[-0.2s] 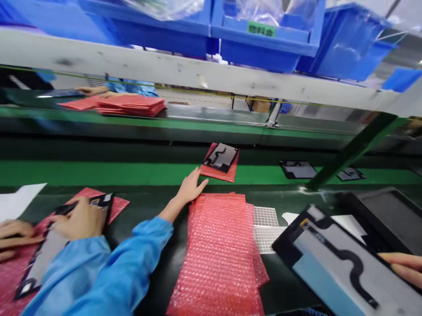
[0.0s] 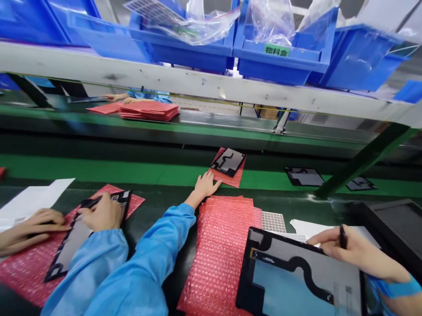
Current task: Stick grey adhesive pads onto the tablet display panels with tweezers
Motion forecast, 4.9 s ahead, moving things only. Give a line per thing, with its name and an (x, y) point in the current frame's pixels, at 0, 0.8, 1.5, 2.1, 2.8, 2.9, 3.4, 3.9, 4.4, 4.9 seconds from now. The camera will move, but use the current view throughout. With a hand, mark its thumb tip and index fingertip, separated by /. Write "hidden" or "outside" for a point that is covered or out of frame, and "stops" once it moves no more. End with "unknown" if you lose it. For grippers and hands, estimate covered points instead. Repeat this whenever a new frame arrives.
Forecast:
tablet display panel with flex cable: (300, 276) (246, 265) (236, 250) (233, 249) stops
black tweezers: (343, 237) (295, 193) (281, 209) (278, 208) (278, 208) (278, 208) (279, 206) (268, 218) stops
left hand: (221, 183)/(217, 175) (222, 256)/(222, 255) (220, 233)/(218, 212) (217, 219)/(222, 204) (216, 219)/(219, 203) (216, 220)/(218, 203) (239, 239)/(244, 230) (251, 253)/(252, 239) stops
right hand: (319, 247)/(309, 244) (286, 193)/(278, 196) (273, 208)/(273, 213) (270, 207)/(270, 213) (271, 207)/(270, 214) (271, 207)/(270, 214) (274, 205)/(273, 211) (262, 217)/(261, 224) stops

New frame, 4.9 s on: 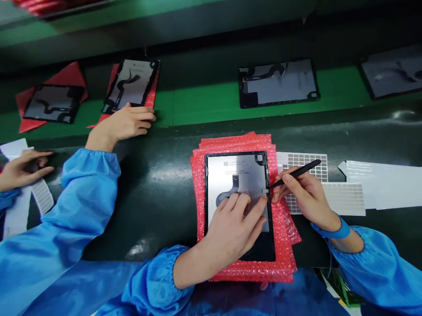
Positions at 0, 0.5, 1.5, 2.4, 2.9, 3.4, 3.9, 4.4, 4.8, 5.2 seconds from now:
black tweezers: (295, 174) (294, 173) (300, 168) (311, 192) (311, 190) (311, 189) (311, 188) (312, 188) (316, 184) (298, 180)
left hand: (261, 218)/(265, 199) (263, 219)/(267, 198) (266, 215)/(271, 191) (262, 214)/(266, 189) (262, 216)/(265, 190) (263, 216)/(265, 189) (264, 216)/(266, 190) (264, 217)/(266, 189) (265, 221)/(266, 191) (252, 249)/(248, 203)
right hand: (284, 176)/(279, 183) (282, 176)/(278, 182) (291, 170)/(284, 174) (297, 193)/(292, 196) (296, 191)/(293, 197) (294, 191)/(292, 194) (296, 190)/(293, 194) (296, 190)/(292, 194) (303, 185)/(299, 191) (280, 180)/(279, 185)

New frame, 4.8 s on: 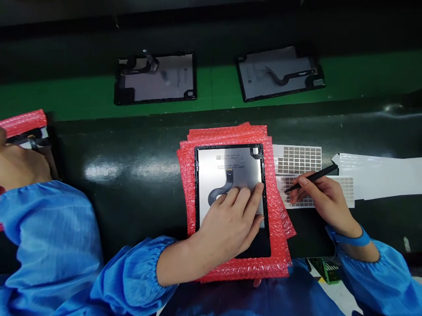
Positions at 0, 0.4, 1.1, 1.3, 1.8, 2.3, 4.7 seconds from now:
tablet display panel with flex cable: (156, 78) (156, 78) (156, 78) (156, 78) (156, 78) (156, 78) (27, 28)
black tweezers: (311, 178) (299, 175) (220, 168) (221, 168) (218, 166) (299, 163) (329, 169)
left hand: (259, 217)/(260, 187) (246, 247)/(242, 200) (89, 189)/(135, 179) (76, 196)/(133, 188) (241, 245)/(238, 210) (200, 206)/(195, 215) outside
right hand: (299, 179)/(294, 185) (279, 175)/(276, 180) (203, 172)/(211, 179) (202, 172)/(212, 180) (198, 168)/(210, 175) (286, 158)/(288, 162) (299, 176)/(300, 170)

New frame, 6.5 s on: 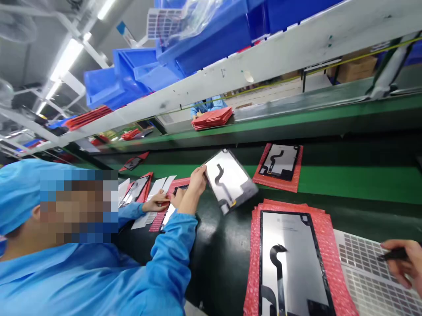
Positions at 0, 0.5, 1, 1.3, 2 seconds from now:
tablet display panel with flex cable: (229, 180) (231, 200) (233, 225) stops
black tweezers: (404, 250) (408, 250) (377, 235) (376, 234) (375, 232)

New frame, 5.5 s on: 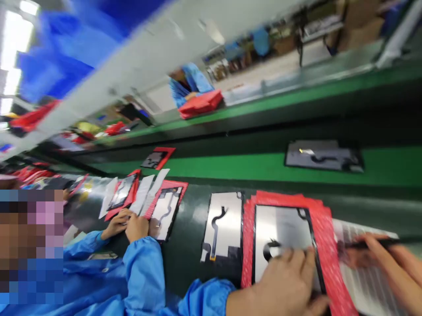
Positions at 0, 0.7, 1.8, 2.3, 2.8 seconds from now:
black tweezers: (373, 243) (404, 285) (397, 288) (396, 283) (287, 234)
left hand: (320, 291)/(308, 246) outside/(353, 315) outside outside outside/(295, 284)
right hand: (365, 233)/(353, 238) (379, 278)/(369, 281) (368, 281)/(367, 284) (374, 277)/(379, 287) (272, 237)/(275, 238)

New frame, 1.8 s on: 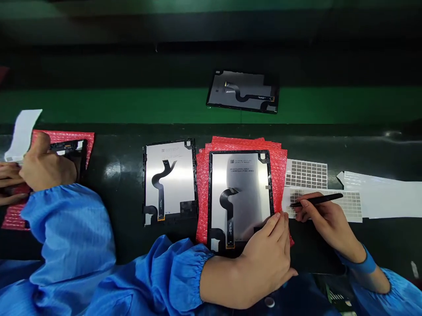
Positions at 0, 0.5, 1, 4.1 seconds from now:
tablet display panel with flex cable: (241, 200) (241, 200) (241, 200) (259, 77)
red bubble wrap sleeve: (244, 204) (244, 204) (244, 204) (258, 102)
black tweezers: (316, 200) (319, 198) (245, 183) hidden
left hand: (297, 271)/(290, 227) (303, 274)/(290, 227) (263, 255)/(246, 219) (235, 73)/(234, 82)
right hand: (300, 202)/(296, 202) (308, 198)/(305, 203) (226, 189)/(229, 188) unknown

